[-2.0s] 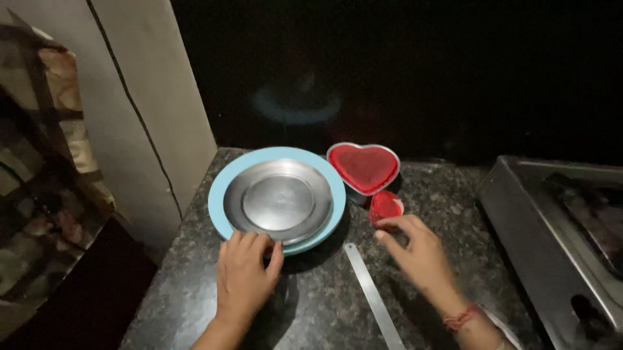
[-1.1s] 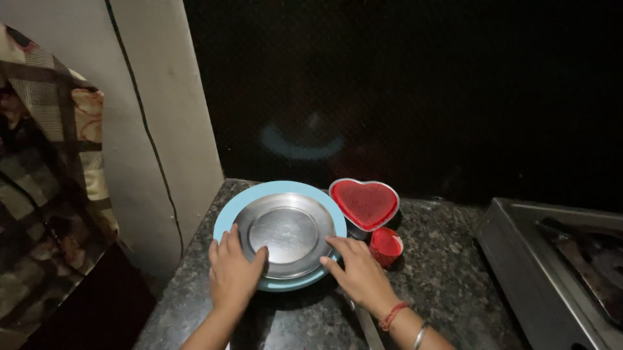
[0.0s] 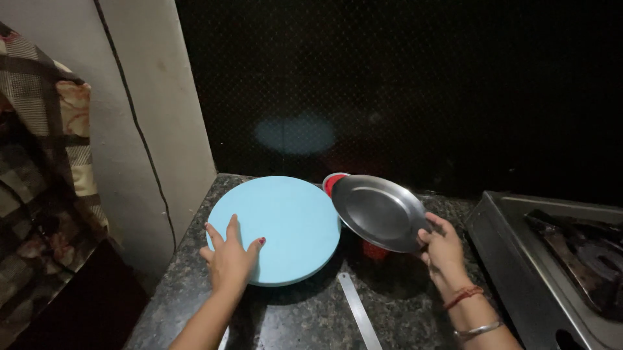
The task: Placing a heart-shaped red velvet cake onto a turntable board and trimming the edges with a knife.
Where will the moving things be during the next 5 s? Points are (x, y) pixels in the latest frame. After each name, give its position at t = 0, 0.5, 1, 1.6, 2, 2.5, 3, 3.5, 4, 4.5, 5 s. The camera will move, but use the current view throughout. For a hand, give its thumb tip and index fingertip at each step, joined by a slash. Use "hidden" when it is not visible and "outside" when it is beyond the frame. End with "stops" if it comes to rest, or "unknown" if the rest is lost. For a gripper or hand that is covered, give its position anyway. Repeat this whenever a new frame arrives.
round steel plate: (382, 213) (410, 214) (419, 226) (429, 234) (428, 234) (431, 239) stops
red cupcake in dotted cup: (375, 251) (375, 251) (375, 251) (375, 251) (375, 251) (375, 251) (375, 251) (375, 251) (366, 243) (362, 246) (365, 212)
light blue cake turntable: (274, 229) (274, 229) (281, 244) stops
left hand: (263, 243)/(233, 217) (271, 257)/(234, 222) (272, 257)/(245, 224) (315, 262)/(306, 228) (324, 262)/(316, 229) stops
right hand: (421, 231)/(427, 213) (435, 246)/(460, 234) (446, 254)/(446, 246) (448, 258)/(463, 258) (449, 258)/(447, 254) (452, 270)/(478, 259) (447, 266)/(474, 258) (405, 251)/(433, 223) (365, 258)/(379, 216) (359, 260)/(376, 229) (366, 210)/(374, 199)

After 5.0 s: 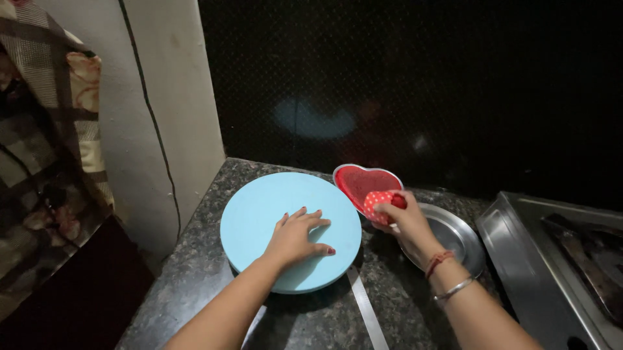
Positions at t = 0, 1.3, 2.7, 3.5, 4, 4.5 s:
red cupcake in dotted cup: (384, 206) (318, 158) (305, 170) stops
heart-shaped red cake in tin: (366, 185) (366, 185) (368, 190) (366, 185) (403, 186) (354, 193)
left hand: (331, 255)/(327, 224) (320, 224)/(297, 174) (319, 223)/(302, 176) (318, 222)/(304, 177) (320, 223)/(306, 178) (300, 191)/(289, 171)
right hand: (381, 205)/(388, 193) (311, 168)/(330, 141) (387, 181)/(407, 183) (404, 169)/(394, 174) (442, 172)/(436, 172) (394, 171)/(387, 179)

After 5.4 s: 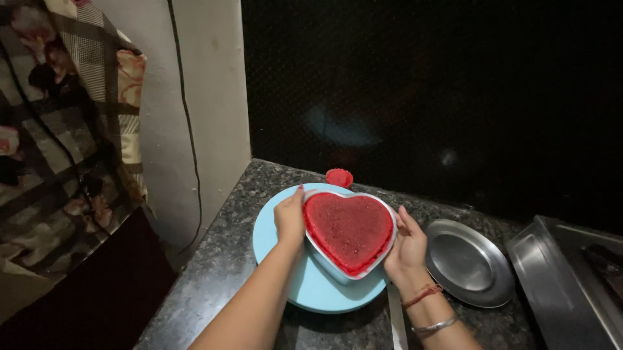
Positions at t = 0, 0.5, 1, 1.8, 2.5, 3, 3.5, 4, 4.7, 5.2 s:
heart-shaped red cake in tin: (349, 231) (344, 229) (342, 230) (340, 233) (339, 234) (340, 235) (339, 234) (338, 234) (316, 214) (319, 218)
left hand: (300, 189)/(313, 194) (300, 191)/(306, 188) (310, 200)/(313, 189) (314, 207)/(315, 193) (314, 208)/(315, 193) (321, 211)/(316, 193) (325, 218)/(318, 194) (326, 214)/(304, 183) (277, 189)/(297, 190) (281, 185)/(299, 186)
right hand: (403, 207)/(379, 203) (391, 210)/(383, 199) (376, 215)/(382, 199) (369, 226)/(376, 207) (369, 227)/(376, 209) (369, 227)/(377, 210) (357, 230)/(377, 210) (361, 227)/(379, 210) (371, 181)/(361, 169) (369, 189)/(360, 172)

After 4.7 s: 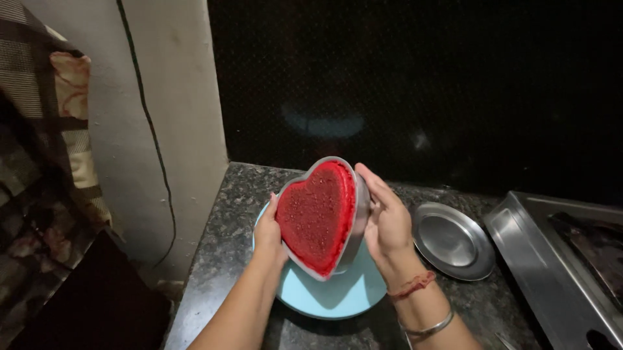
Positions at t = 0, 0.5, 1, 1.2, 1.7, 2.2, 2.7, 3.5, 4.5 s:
heart-shaped red cake in tin: (319, 217) (324, 222) (337, 225) (341, 227) (343, 225) (346, 227) (346, 227) (347, 227) (343, 223)
left hand: (272, 195)/(293, 192) (277, 191)/(295, 189) (284, 190)/(301, 192) (298, 196)/(306, 189) (298, 196)/(301, 185) (307, 195)/(303, 183) (329, 209)/(314, 190) (329, 214)/(317, 189) (290, 204)/(274, 198)
right hand: (378, 180)/(362, 167) (378, 188)/(363, 170) (386, 203)/(373, 195) (386, 204)/(378, 195) (377, 210)/(383, 196) (392, 211)/(387, 198) (383, 212)/(384, 194) (365, 221)/(382, 196) (392, 220)/(383, 215)

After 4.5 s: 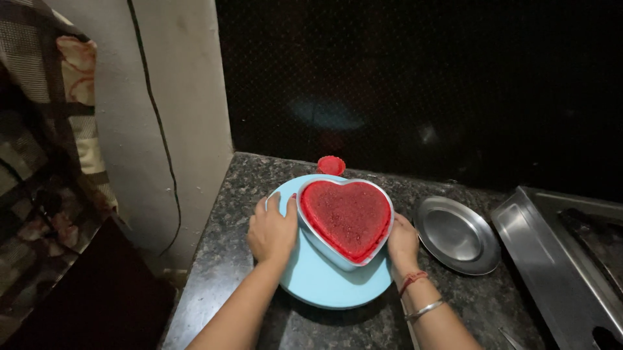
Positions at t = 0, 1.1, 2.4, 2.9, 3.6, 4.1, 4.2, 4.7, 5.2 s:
heart-shaped red cake in tin: (346, 219) (356, 231) (356, 229) (358, 230) (357, 233) (360, 239) stops
light blue cake turntable: (331, 242) (344, 256) (349, 255) (350, 257) (348, 257) (350, 257) (347, 258) (345, 264) (345, 264)
left hand: (293, 200)/(276, 193) (302, 216)/(293, 203) (298, 225)/(299, 203) (299, 222)/(296, 207) (297, 223)/(297, 205) (293, 221)/(296, 206) (289, 212)/(290, 204) (337, 190)/(331, 177) (500, 295)/(517, 249)
right hand: (396, 217)/(386, 212) (404, 235)/(410, 227) (400, 240)/(408, 224) (401, 240)/(408, 226) (399, 238)/(411, 230) (403, 240)/(411, 229) (404, 240)/(412, 229) (443, 245)/(443, 244) (471, 274)/(477, 265)

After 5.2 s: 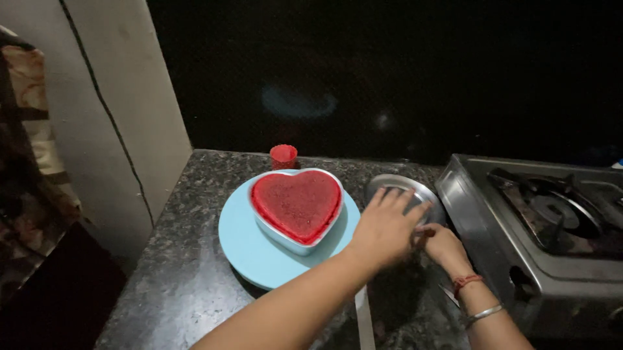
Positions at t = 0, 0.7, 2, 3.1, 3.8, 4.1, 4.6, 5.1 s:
knife with green handle: (451, 297) hidden (428, 270) (428, 243) (432, 282) (435, 290) (421, 248) (407, 206)
left hand: (416, 242)/(427, 200) (441, 297)/(457, 260) (427, 302)/(415, 273) (435, 251)/(437, 251) (437, 299)/(424, 297) (431, 313)/(425, 307) (428, 249)/(426, 260) (403, 194)/(396, 206)
right hand: (415, 237)/(421, 230) (442, 297)/(458, 280) (432, 271)/(432, 268) (420, 234)/(409, 241) (441, 215)/(431, 218) (464, 200)/(454, 201) (441, 223)/(457, 190) (427, 216)/(418, 201)

